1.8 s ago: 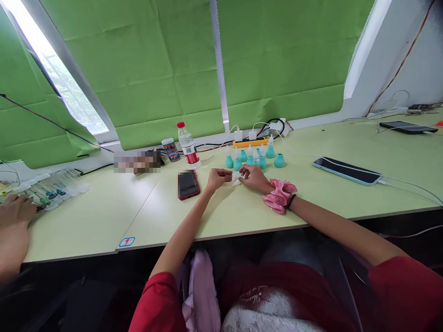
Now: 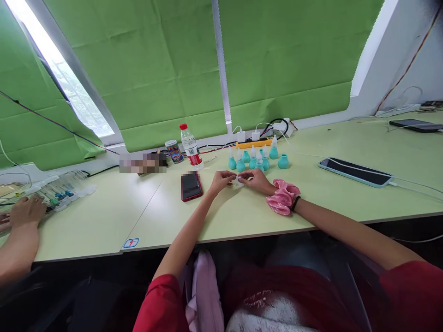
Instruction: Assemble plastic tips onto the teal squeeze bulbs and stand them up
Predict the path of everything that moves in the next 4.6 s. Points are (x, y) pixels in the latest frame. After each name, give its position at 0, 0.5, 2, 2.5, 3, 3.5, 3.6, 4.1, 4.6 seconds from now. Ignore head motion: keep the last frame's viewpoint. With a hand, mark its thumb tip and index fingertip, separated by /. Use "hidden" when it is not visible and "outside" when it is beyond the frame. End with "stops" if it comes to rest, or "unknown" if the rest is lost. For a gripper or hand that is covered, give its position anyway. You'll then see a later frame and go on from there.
teal squeeze bulb: (283, 162) (283, 162) (283, 164) (269, 162) (251, 179) (251, 182) (251, 181) (253, 182) (260, 182)
clear plastic tip: (237, 178) (236, 181) (234, 174) (234, 176) (239, 177) (239, 181) (239, 181) (242, 181) (248, 182)
left hand: (235, 174)/(236, 175) (235, 175)/(238, 176) (235, 172)/(237, 167) (230, 170)/(233, 170) (238, 176)/(237, 174) (240, 185)/(241, 178) (241, 186)/(241, 178) (243, 185)/(244, 179) (249, 186)/(251, 182)
right hand: (238, 180)/(237, 178) (237, 180)/(236, 178) (282, 164)/(286, 159) (262, 163)/(265, 156) (247, 183)/(247, 176) (246, 186)/(245, 181) (245, 186)/(245, 181) (242, 183)/(247, 186) (248, 181)/(253, 183)

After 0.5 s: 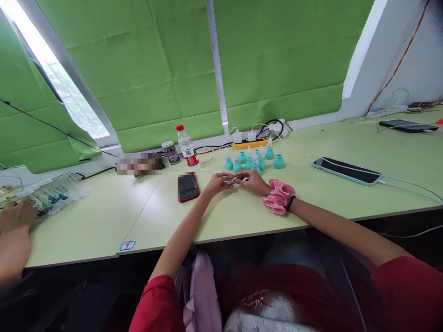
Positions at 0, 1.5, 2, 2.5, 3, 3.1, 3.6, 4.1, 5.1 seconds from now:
teal squeeze bulb: (279, 161) (278, 164) (264, 162) (247, 179) (247, 182) (247, 181) (249, 182) stops
clear plastic tip: (232, 181) (230, 174) (230, 176) (235, 177) (235, 181) (235, 181) (238, 182) (244, 182) (241, 174)
left hand: (231, 175)/(234, 176) (231, 173)/(233, 168) (226, 170)/(229, 171) (234, 176)/(233, 174) (236, 185)/(237, 178) (237, 186)/(237, 178) (239, 185)/(240, 179) (245, 186)/(246, 182) (225, 176)/(224, 172)
right hand: (233, 181)/(232, 179) (277, 164)/(281, 159) (257, 164)/(260, 156) (243, 183)/(243, 176) (242, 186)/(241, 181) (241, 186)/(241, 181) (238, 183)/(243, 186) (244, 181)/(249, 183) (242, 169)/(242, 177)

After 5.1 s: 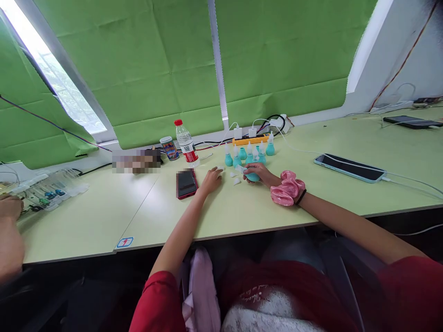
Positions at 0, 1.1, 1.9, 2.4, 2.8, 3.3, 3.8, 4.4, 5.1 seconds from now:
teal squeeze bulb: (253, 177) (247, 176) (249, 173) (250, 173) (250, 176) (248, 178) (246, 180) (249, 184) (246, 183)
left hand: (224, 172)/(224, 169) (227, 172)/(226, 169) (234, 182)/(236, 178) (239, 184)/(240, 181) (235, 181)/(234, 176) (234, 178)/(235, 177) (233, 177)/(235, 177) (233, 180)/(235, 180) (229, 166)/(230, 175)
right hand: (242, 165)/(242, 173) (240, 180)/(241, 178) (241, 176)/(243, 175) (243, 176)/(244, 175) (244, 179)/(245, 178) (241, 181)/(242, 179) (238, 182)/(240, 181) (237, 183)/(241, 185) (233, 172)/(237, 182)

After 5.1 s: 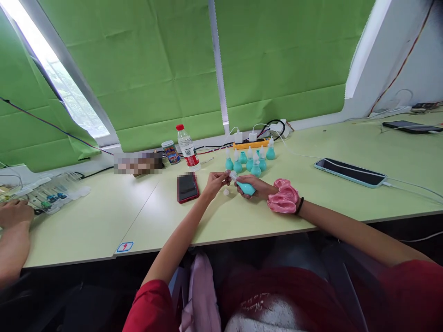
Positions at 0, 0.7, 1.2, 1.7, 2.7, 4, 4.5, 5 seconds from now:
teal squeeze bulb: (247, 188) (247, 189) (272, 166) (280, 166) (275, 167) (284, 166) stops
clear plastic tip: (234, 177) (234, 174) (272, 149) (281, 151) (274, 159) (286, 153) stops
left hand: (230, 171)/(231, 179) (237, 174)/(240, 173) (241, 189)/(236, 173) (244, 185)/(243, 173) (243, 186)/(247, 181) (230, 185)/(230, 183) (231, 181)/(230, 180) (229, 181)/(229, 178)
right hand: (234, 176)/(238, 187) (234, 180)/(233, 179) (270, 153)/(267, 155) (275, 154)/(275, 155) (268, 157)/(269, 162) (277, 157)/(283, 150) (253, 175)/(255, 165) (242, 187)/(238, 186)

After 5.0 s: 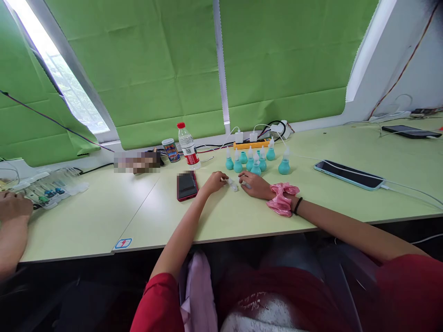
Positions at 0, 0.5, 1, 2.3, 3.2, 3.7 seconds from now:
left hand: (229, 180)/(229, 177) (228, 175)/(227, 173) (236, 178)/(235, 177) (237, 176)/(237, 176) (235, 178)/(239, 178) (242, 181)/(242, 175)
right hand: (241, 187)/(238, 186) (240, 185)/(235, 180) (240, 186)/(236, 183) (238, 181)/(238, 181) (240, 177)/(238, 178) (242, 172)/(240, 175)

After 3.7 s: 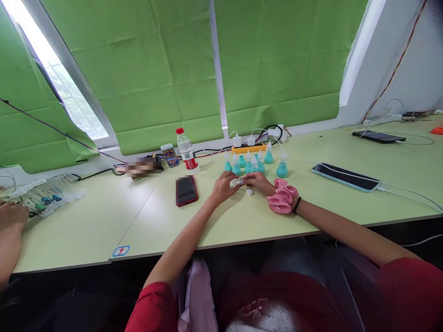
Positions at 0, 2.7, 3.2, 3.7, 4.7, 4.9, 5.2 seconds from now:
teal squeeze bulb: (269, 158) hidden hidden (250, 142) (246, 187) (247, 187) (250, 186)
clear plastic tip: (237, 183) (229, 176) (228, 176) (229, 176) (234, 179) (236, 179) (238, 183)
left hand: (241, 186)/(241, 179) (235, 173)/(236, 171) (233, 173)/(234, 171) (232, 174)/(233, 173) (236, 175)/(234, 174) (237, 177)/(235, 175) (238, 183)/(239, 180)

